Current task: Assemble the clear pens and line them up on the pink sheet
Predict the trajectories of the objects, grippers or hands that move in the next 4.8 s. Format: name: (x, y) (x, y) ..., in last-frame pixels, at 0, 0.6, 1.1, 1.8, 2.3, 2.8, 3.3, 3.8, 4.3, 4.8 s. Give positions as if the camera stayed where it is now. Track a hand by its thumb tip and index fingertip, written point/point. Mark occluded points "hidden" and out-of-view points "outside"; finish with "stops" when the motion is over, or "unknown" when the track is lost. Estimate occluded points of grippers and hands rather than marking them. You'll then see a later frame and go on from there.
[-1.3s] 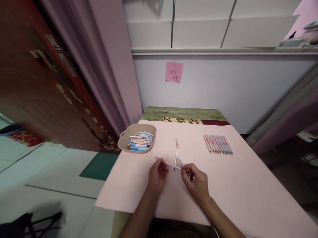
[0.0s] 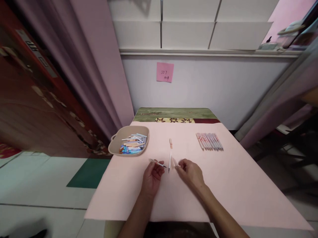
clear pen grip section: (176, 163) (183, 159) (180, 164) (176, 166) (170, 167) (168, 168) (169, 168) (170, 170) (167, 170) (166, 171)
left hand: (155, 162)/(156, 161) (157, 162)/(158, 160) (158, 162)/(158, 161) (159, 163)/(160, 162) (161, 164)/(161, 163) stops
right hand: (179, 165)/(181, 167) (183, 161)/(183, 158) (177, 166)/(180, 164) (172, 168)/(174, 167) (171, 170)/(172, 166) (173, 169)/(173, 173) (172, 170)/(174, 174) (170, 172)/(173, 173) (170, 172)/(173, 176) (168, 175)/(172, 175)

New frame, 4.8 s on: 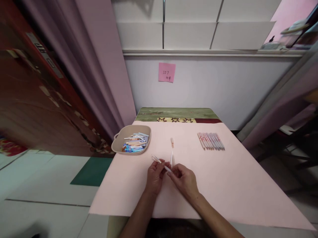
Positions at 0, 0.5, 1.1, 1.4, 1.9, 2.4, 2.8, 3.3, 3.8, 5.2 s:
clear pen barrel with pink print: (157, 159) (162, 159) (226, 136) (223, 139) (224, 140) (225, 140) (225, 140) (220, 139) stops
white pen refill: (171, 159) (171, 159) (171, 159) (171, 159) (171, 159) (171, 159) (171, 159) (171, 159) (171, 159) (183, 144)
clear pen grip section: (174, 161) (174, 161) (174, 161) (174, 161) (174, 161) (173, 160) (169, 162) (164, 164) (163, 163) (164, 147)
left hand: (164, 163)/(163, 161) (168, 165)/(167, 163) (165, 161)/(166, 159) (165, 161)/(166, 160) (165, 165)/(165, 164) (167, 166)/(166, 164) (164, 164)/(164, 166) (165, 163)/(165, 165) (163, 163)/(163, 163) (163, 147)/(163, 146)
right hand: (170, 173)/(173, 173) (172, 174)/(174, 176) (228, 141)/(229, 143) (227, 143)/(227, 144) (201, 150)/(201, 152) (176, 164)/(176, 166) (207, 145)/(205, 144) (224, 144)/(224, 143) (225, 142)/(225, 142) (181, 144)/(183, 145)

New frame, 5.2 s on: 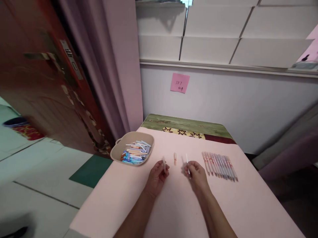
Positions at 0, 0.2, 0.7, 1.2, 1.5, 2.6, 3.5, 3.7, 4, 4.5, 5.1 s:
white pen refill: (188, 164) (189, 160) (191, 161) (188, 162) (182, 166) (176, 164) hidden hidden hidden hidden hidden
clear pen grip section: (164, 165) (164, 164) (173, 169) (174, 170) (176, 174) (173, 175) (174, 176) stops
clear pen barrel with pink print: (175, 159) (175, 159) (175, 159) (175, 159) (175, 159) (184, 153) (178, 158) (177, 159) stops
left hand: (164, 165)/(164, 162) (164, 164)/(165, 162) (173, 172)/(173, 170) (174, 173)/(174, 170) (176, 176)/(177, 174) (174, 174)/(176, 172) (174, 175)/(177, 173) (173, 175)/(176, 173) stops
right hand: (185, 164)/(187, 166) (189, 161)/(189, 158) (191, 160)/(191, 161) (187, 162)/(186, 162) (183, 165)/(181, 165) (184, 153)/(183, 153) (178, 164)/(174, 166) (178, 163)/(172, 164) (176, 167)/(171, 165) stops

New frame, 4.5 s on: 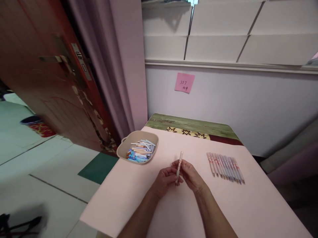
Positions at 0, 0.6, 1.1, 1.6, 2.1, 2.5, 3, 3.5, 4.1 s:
clear pen grip section: (177, 178) (178, 178) (177, 176) (179, 178) (177, 170) (179, 168) hidden hidden hidden
clear pen barrel with pink print: (180, 160) (180, 160) (182, 160) (179, 160) (174, 155) (179, 154) (210, 159) (211, 164) (211, 164)
left hand: (179, 178)/(180, 176) (179, 177)/(180, 175) (179, 177)/(180, 174) (182, 179)/(181, 178) (180, 173)/(178, 171) (180, 172)/(178, 168) (179, 172)/(178, 170) (105, 229)/(103, 225) outside
right hand: (181, 164)/(176, 163) (180, 165)/(175, 164) (180, 166)/(176, 163) (178, 168)/(176, 168) (177, 166)/(178, 166) (181, 163)/(181, 165) (212, 164)/(213, 165) (195, 161)/(197, 164) (146, 169)/(146, 165)

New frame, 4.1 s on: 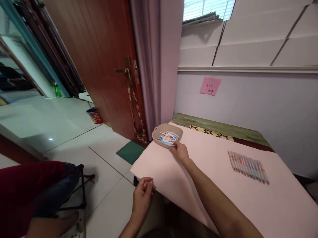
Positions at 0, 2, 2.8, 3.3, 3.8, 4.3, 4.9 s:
beige basket of pen parts: (167, 136) (180, 167) (182, 168) stops
peach pen barrel: hidden hidden (187, 163) (199, 156) (192, 162) (188, 163) (193, 170)
right hand: (173, 148)/(173, 146) (202, 174)/(201, 171) (191, 168)/(190, 169) (199, 162)/(199, 162) (197, 165)/(196, 165) (193, 163)/(192, 162) (180, 168)/(182, 166)

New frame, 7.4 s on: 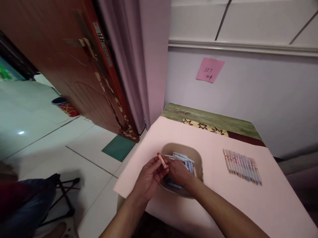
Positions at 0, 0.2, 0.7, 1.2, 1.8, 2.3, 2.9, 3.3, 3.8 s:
peach pen part with brown tip: (162, 161) (153, 156) (152, 159) (165, 165) (177, 166) (173, 166) (176, 169) (159, 161) (171, 169)
left hand: (162, 160)/(163, 156) (153, 157)/(154, 155) (153, 160)/(153, 158) (163, 164)/(161, 163) (178, 165)/(177, 162) (172, 164)/(172, 162) (175, 167)/(174, 164) (159, 161)/(159, 159) (172, 167)/(171, 167)
right hand: (164, 166)/(161, 166) (168, 163)/(167, 164) (164, 167)/(164, 169) (180, 164)/(179, 164) (184, 170)/(184, 168) (185, 171)/(183, 169) (186, 174)/(185, 174) (181, 170)/(181, 172) (179, 169)/(177, 173)

